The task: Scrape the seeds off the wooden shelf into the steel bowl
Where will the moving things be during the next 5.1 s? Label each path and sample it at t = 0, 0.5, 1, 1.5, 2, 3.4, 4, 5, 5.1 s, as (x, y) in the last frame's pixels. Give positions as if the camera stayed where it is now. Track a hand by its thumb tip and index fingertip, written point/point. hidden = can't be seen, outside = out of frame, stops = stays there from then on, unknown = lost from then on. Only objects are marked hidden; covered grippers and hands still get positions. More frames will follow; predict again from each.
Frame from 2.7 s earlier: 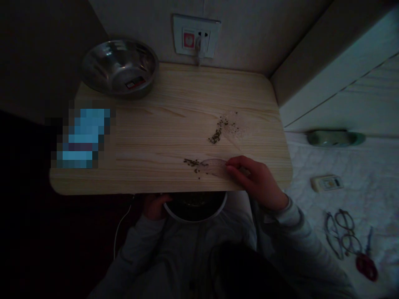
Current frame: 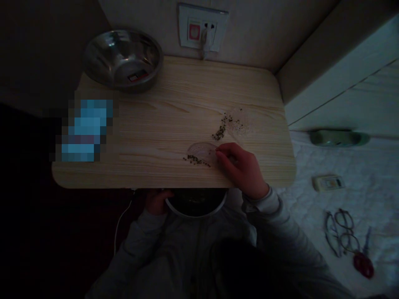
clear plastic protractor: (203, 154) (198, 155) (194, 159) (211, 170) (209, 178) (195, 179) (222, 171) (218, 166) (217, 165)
right hand: (219, 156)/(216, 155) (213, 158)/(210, 157) (208, 163)/(205, 162) (224, 176)/(221, 175) (225, 181)/(223, 180) (210, 181)/(207, 179) (237, 173)/(234, 170) (233, 169)/(229, 166) (231, 167)/(228, 165)

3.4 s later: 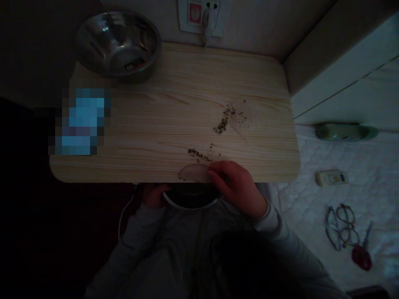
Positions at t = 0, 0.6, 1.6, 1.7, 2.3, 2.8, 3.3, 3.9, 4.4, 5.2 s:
clear plastic protractor: (196, 174) (223, 165) (219, 160) (218, 159) (214, 164) (215, 168) (216, 174) (212, 172) (220, 172) (223, 165)
right hand: (211, 175)/(207, 173) (239, 167)/(235, 165) (235, 163)/(231, 160) (232, 161)/(229, 159) (231, 165)/(227, 164) (232, 171)/(229, 169) (234, 180)/(231, 177) (229, 178)/(227, 176) (237, 175)/(232, 171) (239, 167)/(235, 164)

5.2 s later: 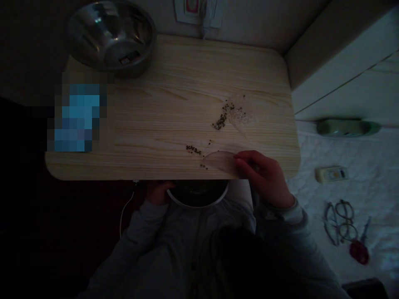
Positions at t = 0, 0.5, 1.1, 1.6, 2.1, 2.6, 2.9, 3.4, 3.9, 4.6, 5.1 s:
clear plastic protractor: (222, 162) (224, 169) (207, 158) (196, 169) (216, 149) (221, 163) (221, 165) (219, 168) (214, 169) (219, 167) (221, 162)
right hand: (238, 163)/(233, 161) (242, 170)/(238, 166) (222, 160)/(219, 157) (212, 169)/(209, 166) (232, 154)/(229, 152) (239, 167)/(235, 164) (239, 169)/(235, 164) (237, 171)/(233, 167) (231, 173)/(227, 169) (235, 170)/(233, 166) (237, 166)/(234, 162)

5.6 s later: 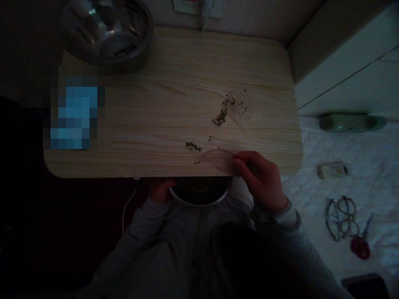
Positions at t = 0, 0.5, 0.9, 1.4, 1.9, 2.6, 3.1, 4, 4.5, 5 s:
clear plastic protractor: (219, 160) (215, 165) (214, 163) (211, 162) (204, 171) (206, 174) (220, 152) (228, 132) (225, 143) (220, 147)
right hand: (236, 164)/(233, 160) (233, 168)/(230, 163) (231, 168)/(228, 163) (228, 168)/(224, 163) (221, 175)/(217, 172) (226, 176)/(223, 173) (235, 156)/(233, 153) (245, 135)/(243, 134) (244, 145)/(240, 142) (239, 150)/(235, 147)

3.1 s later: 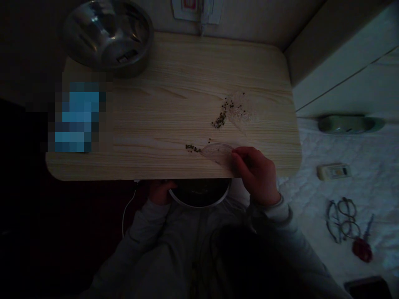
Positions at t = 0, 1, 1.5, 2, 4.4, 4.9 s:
clear plastic protractor: (219, 154) (227, 135) (224, 145) (220, 149) (214, 163) (228, 158)
right hand: (234, 158)/(232, 155) (244, 137)/(242, 136) (243, 147)/(238, 144) (238, 152)/(234, 150) (229, 168)/(228, 165) (243, 163)/(242, 159)

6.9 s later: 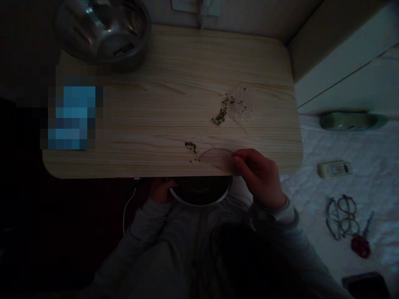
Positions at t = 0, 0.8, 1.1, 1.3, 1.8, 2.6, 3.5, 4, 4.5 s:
clear plastic protractor: (217, 159) (214, 162) (216, 158) (220, 153) (214, 156) (213, 151) (227, 138) (244, 125) (236, 129)
right hand: (236, 161)/(231, 159) (231, 166)/(228, 163) (231, 160)/(230, 158) (236, 157)/(235, 155) (230, 162)/(230, 159) (228, 157)/(227, 155) (239, 142)/(240, 147) (258, 127)/(257, 130) (252, 131)/(249, 133)

